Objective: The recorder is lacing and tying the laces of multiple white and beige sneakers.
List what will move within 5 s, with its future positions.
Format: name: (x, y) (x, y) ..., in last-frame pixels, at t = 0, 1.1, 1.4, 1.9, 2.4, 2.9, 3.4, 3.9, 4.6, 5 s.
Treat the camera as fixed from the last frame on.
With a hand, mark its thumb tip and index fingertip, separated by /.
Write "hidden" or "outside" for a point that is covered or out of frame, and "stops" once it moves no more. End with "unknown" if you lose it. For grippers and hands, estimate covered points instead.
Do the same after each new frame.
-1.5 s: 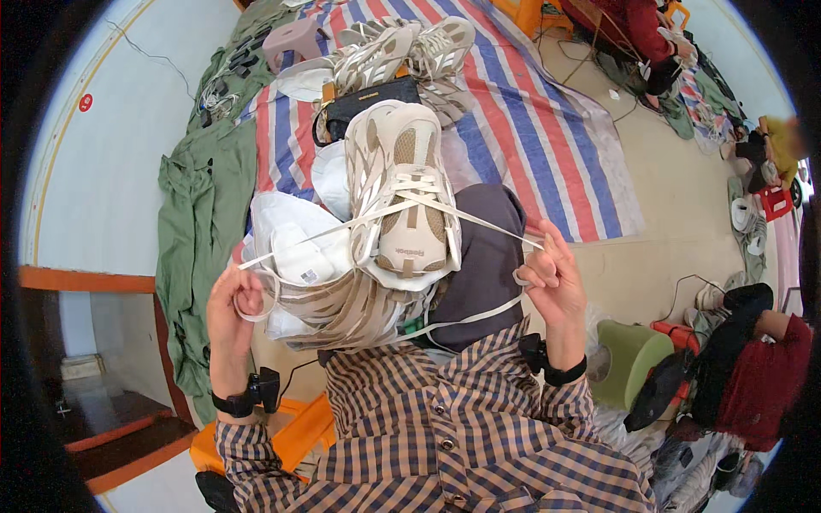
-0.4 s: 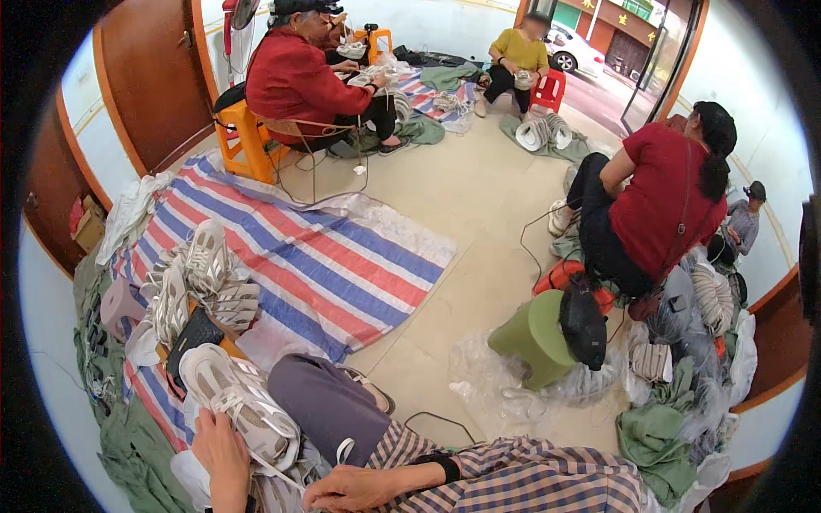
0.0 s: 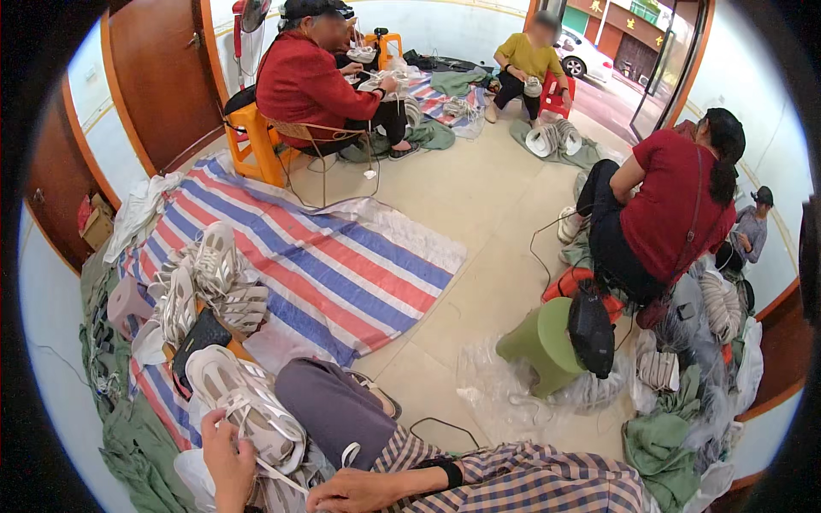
white and beige sneaker upper: (257, 408) (254, 399) (265, 386) (264, 384) (264, 391) stops
white shoelace: (250, 413) (250, 405) (254, 393) (246, 400) (241, 410) (246, 406) (245, 407) (247, 406) (242, 407) (249, 412)
right hand: (319, 508)/(312, 509) (501, 294)/(499, 294) (532, 297)/(528, 291) (435, 325)/(431, 327) (276, 394)/(282, 400) (272, 389)/(288, 400) (272, 397)/(289, 405) (270, 396)/(291, 401) (280, 418)/(266, 385) (290, 407)/(268, 393)

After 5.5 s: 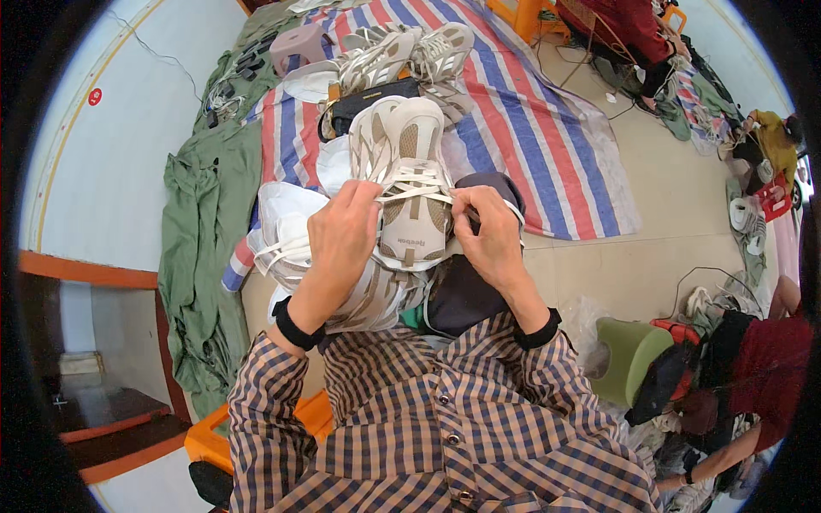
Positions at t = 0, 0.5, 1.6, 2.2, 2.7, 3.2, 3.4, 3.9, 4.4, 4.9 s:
white shoelace: (416, 187) (415, 188) (414, 177) (401, 175) (393, 193) (408, 190) (403, 195) (411, 192) (431, 187) (429, 194)
left hand: (373, 204)/(375, 191) (373, 224)/(390, 208) (422, 289)/(426, 283) (462, 284)/(460, 278) (466, 294)/(465, 281) (469, 300)/(470, 291) (472, 334)/(475, 332) (463, 293)/(464, 283) (402, 190)/(400, 181) (401, 195)/(400, 179)
right hand: (462, 215)/(463, 204) (461, 216)/(460, 207) (419, 221)/(423, 197) (462, 211)/(452, 193) (442, 222)/(439, 216) (470, 215)/(462, 208) (479, 288)/(468, 274) (472, 292)/(459, 290) (661, 280)/(652, 284) (641, 331)/(637, 324)

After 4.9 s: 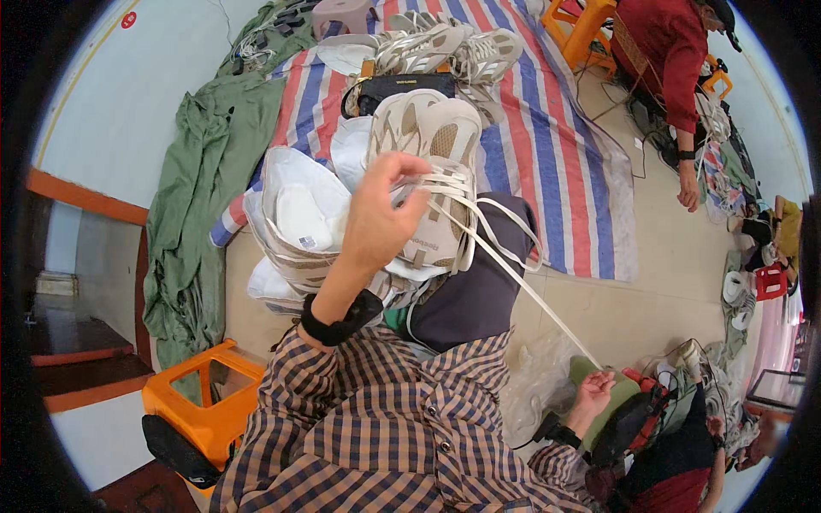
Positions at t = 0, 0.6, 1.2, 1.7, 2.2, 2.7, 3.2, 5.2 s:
white and beige sneaker upper: (440, 187) (438, 183) (437, 182) (439, 183) (439, 183) (438, 184) (436, 186) (451, 144)
left hand: (421, 190)/(424, 173) (440, 313)/(437, 269) (444, 296)/(448, 267) (468, 295)/(478, 303) (270, 297)/(269, 312) (142, 239)/(145, 251) (174, 271)/(177, 275) (397, 212)/(405, 197)
right hand: (615, 378)/(612, 371) (543, 263)/(538, 251) (489, 258)/(488, 237) (493, 256)/(490, 239) (540, 215)/(536, 195) (489, 207)/(486, 186) (479, 231)/(483, 211) (379, 345)/(372, 338)

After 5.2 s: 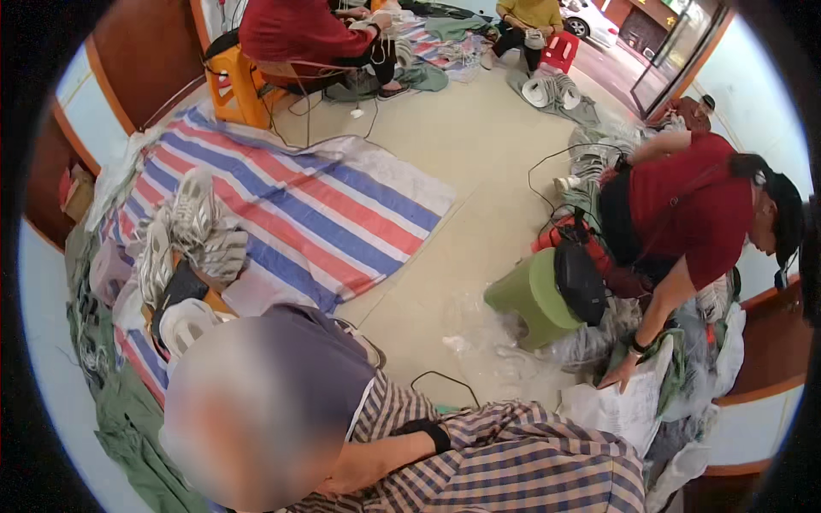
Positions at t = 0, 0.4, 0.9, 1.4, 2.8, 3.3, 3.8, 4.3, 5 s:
white and beige sneaker upper: (203, 336) (223, 363) (211, 369) (233, 368) (218, 371) stops
left hand: (228, 409)/(218, 399) (252, 411)/(246, 402) outside/(156, 503) outside (275, 424)/(248, 401) (261, 413)/(234, 384) (278, 433)/(251, 404) (296, 437)/(281, 417) (299, 434)/(279, 412)
right hand: (303, 492)/(298, 491) (312, 495)/(305, 494) (397, 303)/(376, 291) (447, 248)/(438, 239) (264, 365)/(259, 362) (255, 379)/(251, 375) (254, 374)/(256, 367) (247, 373)/(249, 366) (251, 370)/(239, 366)

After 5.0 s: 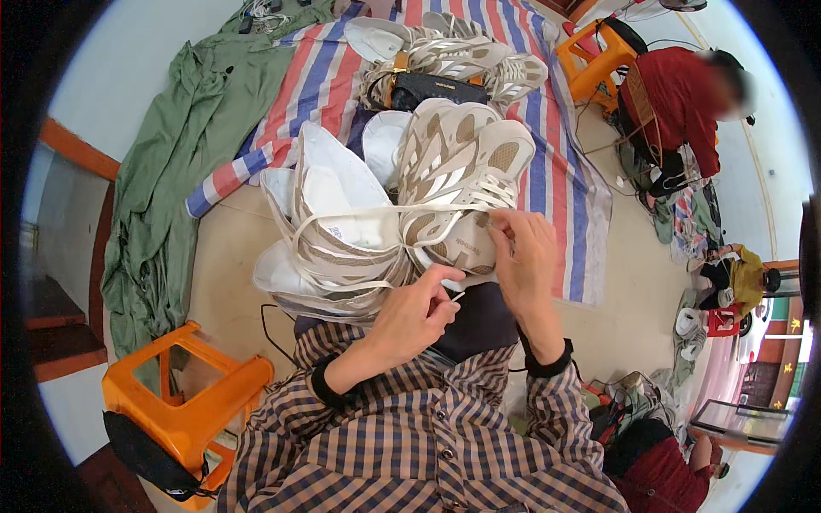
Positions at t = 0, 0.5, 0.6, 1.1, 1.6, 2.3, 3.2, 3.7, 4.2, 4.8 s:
white and beige sneaker upper: (485, 201) (484, 202) (488, 201) (475, 200) (458, 193) (453, 196) (451, 194) (447, 194) (438, 189) (457, 194)
white shoelace: (488, 198) (488, 196) (491, 192) (491, 203) (516, 215) (489, 202) (464, 198) (487, 204) (481, 203) (463, 194)
left hand: (451, 307)/(458, 275) (451, 307)/(455, 278) (452, 306)/(455, 279) (442, 293)/(452, 289) (456, 213)/(457, 209) (442, 223)/(445, 218) (445, 228)/(445, 222) (461, 210)/(473, 201) (425, 196)/(445, 192) (216, 218)/(219, 213)
right hand: (497, 233)/(497, 219) (477, 242)/(481, 218) (478, 239)/(484, 220) (535, 180)/(539, 186) (656, 240)/(642, 233) (498, 257)/(506, 243) (560, 318)/(558, 318) (509, 266)/(519, 240) (539, 261)/(540, 248) (495, 354)/(487, 353)

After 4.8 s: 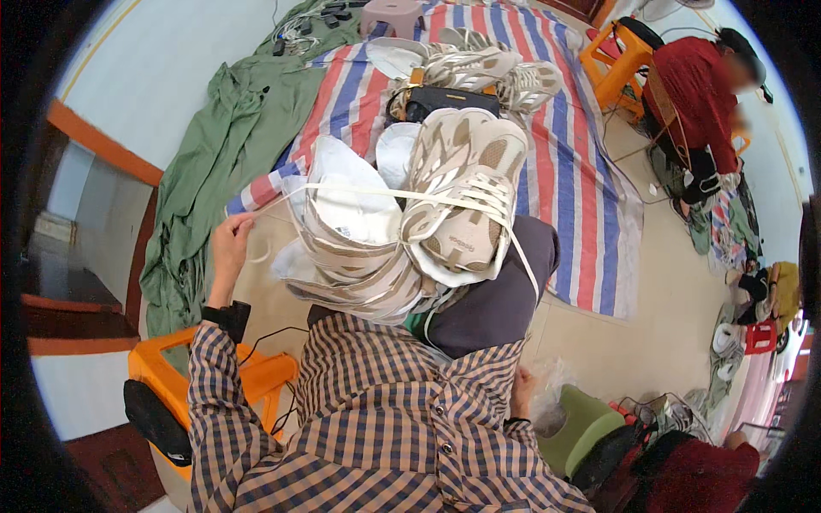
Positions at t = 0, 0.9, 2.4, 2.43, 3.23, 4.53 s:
white and beige sneaker upper: (477, 201) (477, 201) (463, 197) (465, 198) (472, 199) (503, 208)
left hand: (247, 220)/(251, 216) (293, 313)/(301, 317) (480, 256)/(489, 226) (479, 255)/(490, 225) (486, 251)/(497, 225) (422, 241)/(429, 219)
right hand: (517, 365)/(510, 364) (531, 375)/(528, 377) (501, 234)/(506, 224) (499, 240)/(506, 227) (509, 253)/(515, 216) (510, 264)/(518, 225)

